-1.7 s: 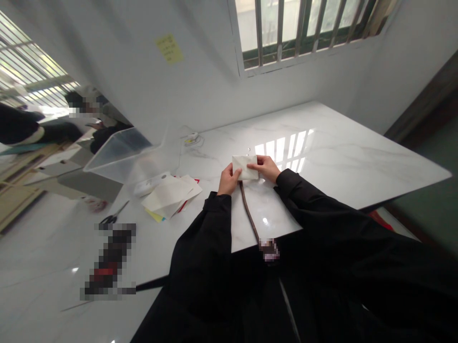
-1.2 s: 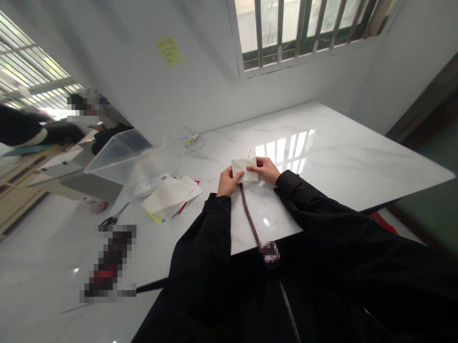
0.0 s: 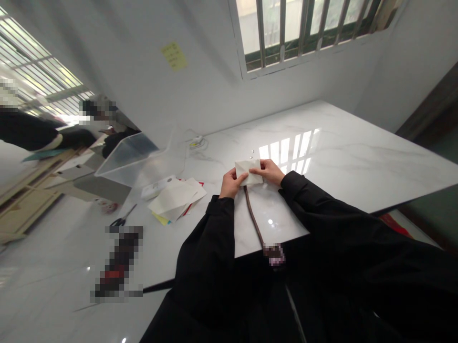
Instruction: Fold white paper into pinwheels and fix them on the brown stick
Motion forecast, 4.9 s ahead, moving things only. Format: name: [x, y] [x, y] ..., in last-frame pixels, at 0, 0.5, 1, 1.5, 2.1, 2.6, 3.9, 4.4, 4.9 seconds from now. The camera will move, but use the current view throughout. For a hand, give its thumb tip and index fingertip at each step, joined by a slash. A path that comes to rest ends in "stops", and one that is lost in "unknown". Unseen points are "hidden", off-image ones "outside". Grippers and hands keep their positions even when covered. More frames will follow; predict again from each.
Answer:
folded white paper pinwheel: [248, 172] [248, 172] [248, 173] [244, 171] [243, 171] [244, 171] [235, 168] stops
left hand: [250, 173]/[247, 167] [249, 174]/[246, 168] [250, 174]/[246, 168] [245, 172]/[242, 166] [246, 172]/[242, 167] [245, 171]/[242, 167] [236, 169]/[232, 167] stops
right hand: [248, 171]/[249, 170] [248, 171]/[248, 170] [247, 172]/[249, 170] [247, 172]/[248, 173] [246, 172]/[249, 172] [246, 172]/[248, 172] [256, 161]/[257, 159] [251, 158]/[252, 158] [254, 151]/[256, 153]

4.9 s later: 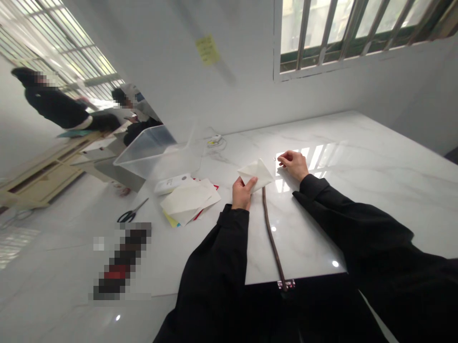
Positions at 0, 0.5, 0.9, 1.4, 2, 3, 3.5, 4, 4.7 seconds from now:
folded white paper pinwheel: [255, 174] [257, 175] [262, 178] [266, 182] stops
small metal pin: [278, 158] [277, 159] [280, 173] [271, 182] [269, 183] [269, 181] [269, 182] hidden hidden
left hand: [258, 177]/[253, 173] [260, 177]/[254, 173] [265, 180]/[259, 175] [269, 184]/[264, 175] stops
right hand: [278, 158]/[279, 160] [275, 163]/[276, 162] [279, 172]/[282, 171] [271, 183]/[271, 182] [269, 183]/[269, 184] [268, 183]/[268, 183] stops

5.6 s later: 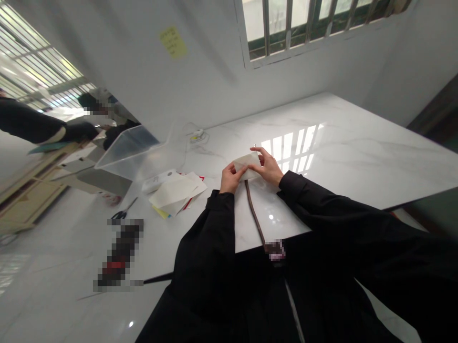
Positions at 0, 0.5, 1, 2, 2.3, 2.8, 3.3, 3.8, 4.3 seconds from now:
right hand: [248, 166]/[249, 150] [248, 166]/[250, 151] [249, 167]/[249, 152] [249, 167]/[251, 159] [249, 167]/[253, 161] [250, 168]/[253, 163] unknown

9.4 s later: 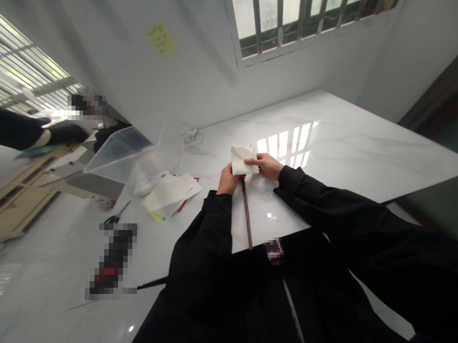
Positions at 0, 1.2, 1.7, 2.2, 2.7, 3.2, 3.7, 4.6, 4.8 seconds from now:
folded white paper pinwheel: [244, 160] [243, 164] [258, 157] [255, 158] [253, 162] stops
brown stick: [248, 213] [244, 214] [245, 212] [223, 195] [225, 195] [227, 199] stops
left hand: [247, 169]/[243, 167] [240, 163]/[237, 161] [240, 168]/[237, 166] [239, 161]/[240, 157] [243, 163]/[244, 160] [247, 167]/[248, 162] stops
right hand: [241, 161]/[243, 162] [242, 163]/[243, 160] [258, 157]/[257, 153] [255, 159]/[256, 158] [252, 161]/[253, 161] stops

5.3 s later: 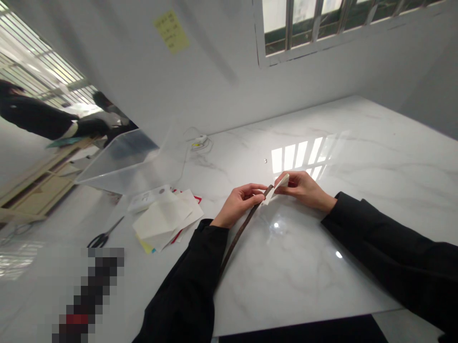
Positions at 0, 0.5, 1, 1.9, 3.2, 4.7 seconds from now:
folded white paper pinwheel: [276, 190] [275, 189] [275, 188] [281, 177] [269, 173] [252, 167]
brown stick: [238, 236] [237, 236] [238, 236] [248, 240] [249, 239] [252, 232]
left hand: [267, 198]/[269, 189] [267, 197]/[269, 190] [268, 198]/[270, 190] [271, 206]/[270, 191] [265, 202]/[260, 181] [252, 193]/[247, 180]
right hand: [274, 191]/[275, 190] [274, 191]/[276, 189] [274, 191]/[272, 188] [283, 179]/[281, 168] [272, 173]/[271, 165] [270, 168]/[268, 185]

